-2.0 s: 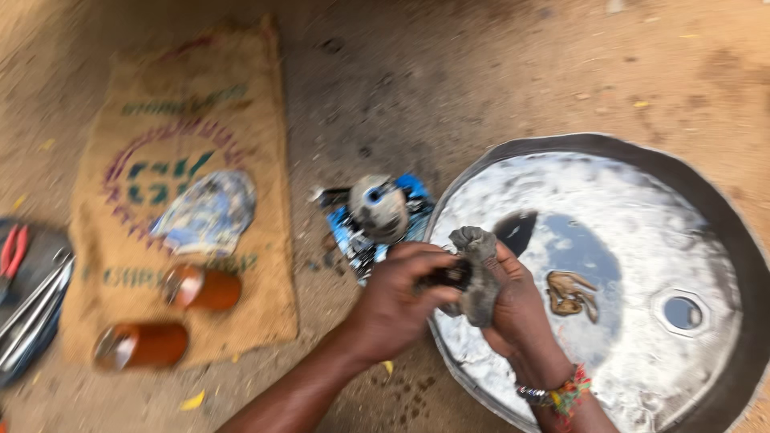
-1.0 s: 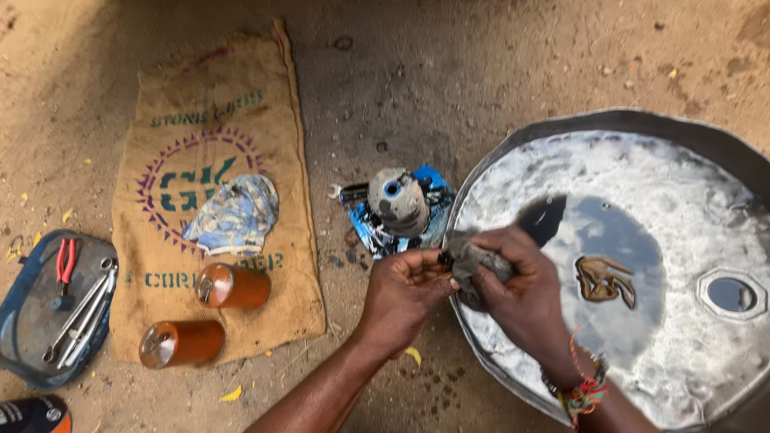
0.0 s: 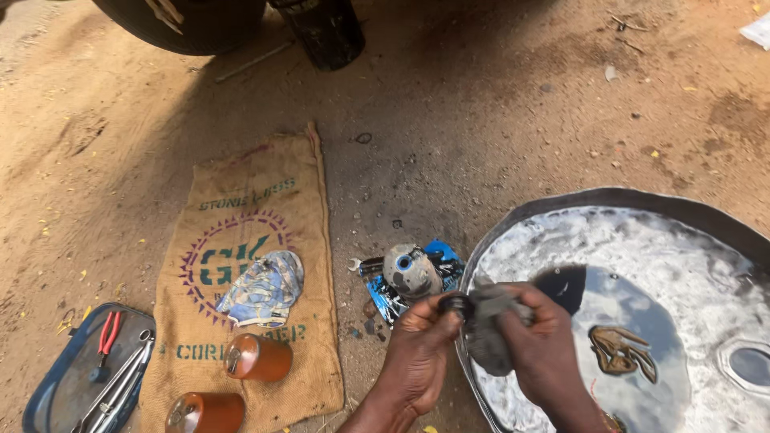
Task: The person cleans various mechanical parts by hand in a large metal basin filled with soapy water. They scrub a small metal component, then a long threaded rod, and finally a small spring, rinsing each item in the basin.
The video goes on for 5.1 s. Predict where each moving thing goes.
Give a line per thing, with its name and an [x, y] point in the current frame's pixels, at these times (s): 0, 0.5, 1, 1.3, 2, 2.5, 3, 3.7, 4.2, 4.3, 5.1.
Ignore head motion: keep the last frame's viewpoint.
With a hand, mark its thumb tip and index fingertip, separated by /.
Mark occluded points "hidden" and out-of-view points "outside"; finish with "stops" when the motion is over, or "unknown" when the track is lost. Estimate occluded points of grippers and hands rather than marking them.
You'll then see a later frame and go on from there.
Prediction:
small round dark metal part: [454, 304] [467, 319] [497, 308] [455, 322] [459, 339] [468, 351] [454, 350] [450, 337] [446, 339] [447, 344] [546, 360]
dark grey rag: [492, 325] [485, 353] [502, 326] [485, 324] [472, 343] [480, 346] [481, 358] [486, 374] [447, 412] stops
small brown scrubbing cloth: [622, 352] [622, 352] [622, 352] [622, 352] [622, 352] [622, 352] [622, 352] [622, 352] [622, 352] [616, 352] [570, 350]
left hand: [456, 316]/[455, 300] [480, 337]/[475, 313] [491, 353]/[455, 314] [473, 341]/[468, 318] [478, 359]/[465, 332] [493, 380]/[473, 331] [475, 381]/[460, 352] [430, 338]/[458, 319] [429, 330]/[450, 324] [434, 334]/[454, 329] [533, 350]/[546, 351]
right hand: [498, 312]/[491, 300] [500, 322]/[474, 313] [516, 312]/[491, 284] [499, 323]/[480, 287] [491, 326]/[470, 315] [495, 325]/[474, 327] [489, 322]/[476, 323] [501, 329]/[484, 333] [559, 345]/[567, 329] [588, 360]/[590, 336] [572, 364]/[566, 346]

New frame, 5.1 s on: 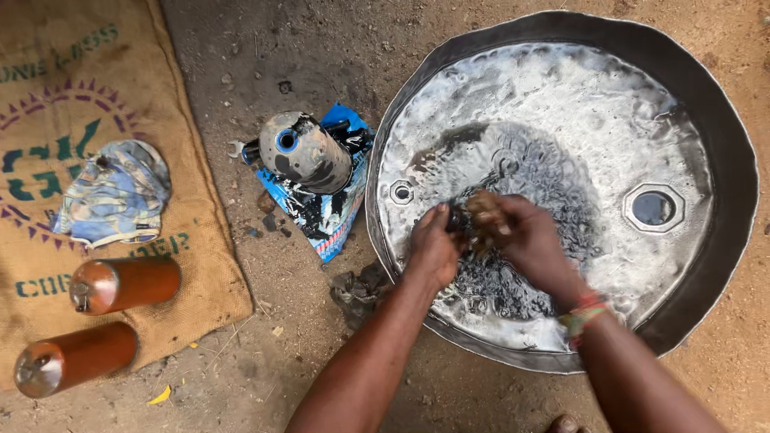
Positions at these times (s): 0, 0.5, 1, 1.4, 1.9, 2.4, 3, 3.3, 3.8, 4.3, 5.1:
small round dark metal part: [456, 220] [467, 228] [474, 203] [476, 202] [478, 201] [482, 200] [480, 224] [480, 233] [465, 214] [473, 197] hidden
small brown scrubbing cloth: [486, 219] [490, 218] [494, 217] [497, 216] [488, 217] [480, 200] [470, 176] [466, 193] [466, 200] [466, 207] [460, 243]
left hand: [444, 212]/[456, 211] [468, 218]/[479, 218] [482, 198]/[480, 189] [489, 193]/[504, 189] [484, 201]/[488, 175] [500, 205]/[505, 193] [462, 178]/[483, 176] [469, 201]/[486, 202] [452, 193]/[470, 195] [482, 190]/[489, 189] [476, 190]/[491, 191]
right hand: [482, 223]/[477, 205] [483, 208]/[489, 204] [519, 222]/[521, 215] [493, 194]/[500, 180] [501, 177]/[506, 180] [530, 229]/[548, 208] [467, 181]/[478, 182] [487, 180]/[499, 179] [528, 214]/[522, 190] [476, 196]/[481, 190] [484, 222]/[489, 210]

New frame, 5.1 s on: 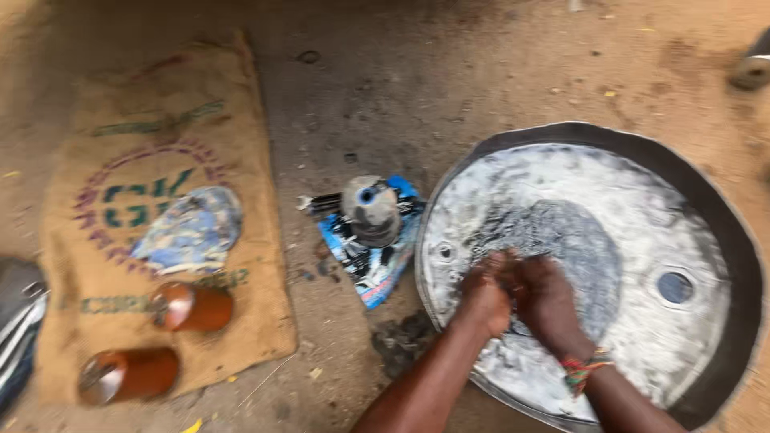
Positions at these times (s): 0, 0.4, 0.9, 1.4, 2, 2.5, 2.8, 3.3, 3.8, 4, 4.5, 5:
small round dark metal part: hidden hidden hidden [479, 260] [476, 267] [474, 273] [485, 268] [494, 265] [502, 263] [521, 257] [554, 248] [530, 246]
small brown scrubbing cloth: [513, 277] [515, 273] [519, 269] [523, 264] [538, 280] [548, 291] [554, 297] [518, 264] [536, 259] [548, 251] hidden hidden
left hand: [497, 257]/[508, 260] [499, 241]/[509, 242] [498, 265]/[500, 257] [475, 240]/[479, 235] [494, 269]/[503, 264] [466, 250]/[476, 256] [474, 252]/[488, 256] [484, 234]/[501, 256] [469, 227]/[507, 252] [523, 257]/[525, 251] [553, 263]/[547, 249] [543, 259]/[545, 250]

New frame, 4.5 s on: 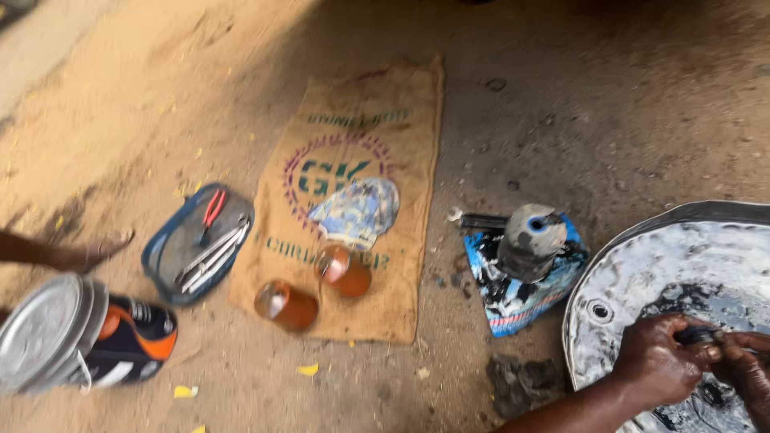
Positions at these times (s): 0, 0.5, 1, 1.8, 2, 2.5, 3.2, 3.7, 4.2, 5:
small round dark metal part: [695, 336] [674, 321] [664, 318] [672, 300] [654, 306] [617, 324] [629, 312] [638, 304] [620, 311] [603, 333]
small brown scrubbing cloth: hidden hidden hidden [666, 348] [647, 346] hidden hidden [660, 326] [646, 317] [625, 304]
left hand: [690, 352]/[685, 335] [690, 339]/[694, 330] [666, 330]/[674, 323] [683, 310]/[683, 305] [678, 315]/[669, 306] [641, 341]/[625, 318] [683, 324]/[699, 299] [644, 310]/[636, 292] [617, 304]/[618, 293] [593, 308]/[616, 320]
right hand: [696, 320]/[698, 315] [707, 327]/[699, 321] [680, 330]/[673, 316] [674, 332]/[677, 328] [657, 335]/[654, 331] [644, 389]/[654, 385] [698, 343]/[703, 326] [667, 318]/[663, 310] [664, 350]/[666, 354] [624, 303]/[623, 307]

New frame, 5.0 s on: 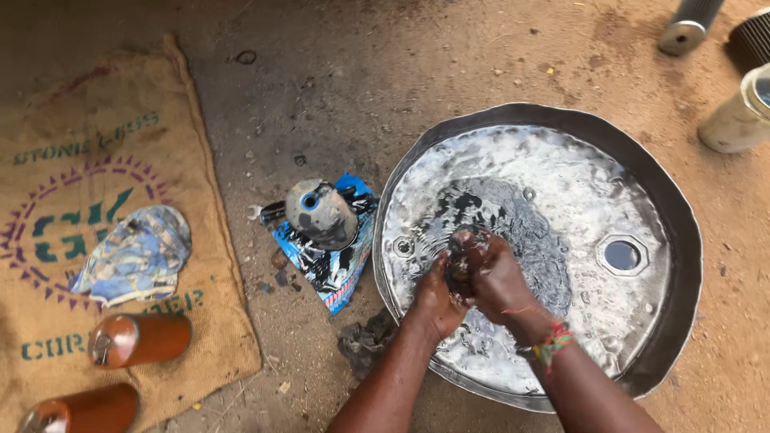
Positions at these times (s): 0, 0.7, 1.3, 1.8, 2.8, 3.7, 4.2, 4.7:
small round dark metal part: [457, 274] [454, 272] [451, 270] [464, 272] [481, 269] [469, 271] [470, 280] [465, 272]
small brown scrubbing cloth: [463, 244] hidden hidden [503, 242] hidden [513, 254] [501, 253] [489, 253]
left hand: [444, 254]/[464, 258] [442, 268]/[455, 271] [441, 259]/[454, 263] [451, 256]/[464, 254] [472, 263]/[474, 256] [462, 259]/[473, 257] [468, 260]/[478, 268] [459, 253]/[470, 253]
right hand: [461, 244]/[463, 247] [449, 287]/[448, 282] [514, 293]/[512, 283] [492, 250]/[485, 235] [520, 218]/[509, 234] [516, 241]/[506, 232] [471, 225]/[458, 228] [493, 256]/[489, 235]

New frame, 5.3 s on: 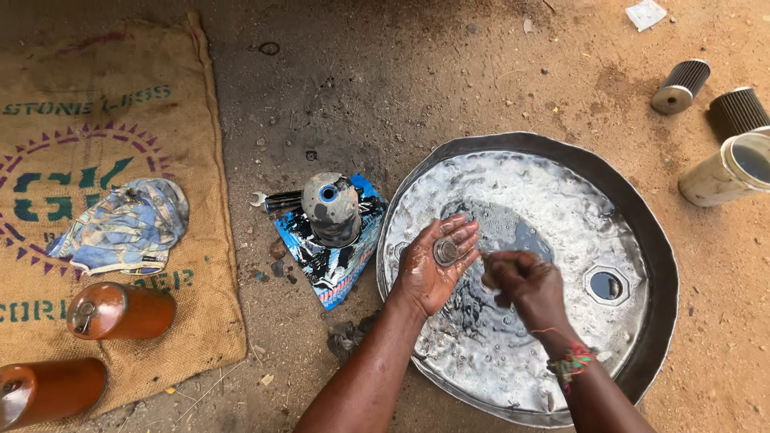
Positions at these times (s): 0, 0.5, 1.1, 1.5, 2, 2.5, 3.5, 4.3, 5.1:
small round dark metal part: [446, 250] [462, 253] [482, 255] [477, 254] [430, 271] [451, 268] [471, 250] stops
small brown scrubbing cloth: [493, 272] [496, 264] [500, 255] [492, 289] hidden hidden [494, 262] stops
left hand: [434, 221]/[461, 219] [488, 270]/[472, 207] [494, 272]/[484, 243] [493, 259]/[493, 232] [444, 276]/[435, 259] [442, 256]/[452, 255] [471, 260]/[466, 237] [472, 272]/[465, 248] [472, 268]/[465, 246]
right hand: [497, 266]/[492, 261] [484, 261]/[484, 255] [500, 251]/[494, 249] [496, 253]/[484, 260] [475, 300]/[481, 268] [525, 250]/[520, 245] [480, 264]/[471, 240] [473, 279]/[467, 244] [468, 276]/[465, 242]

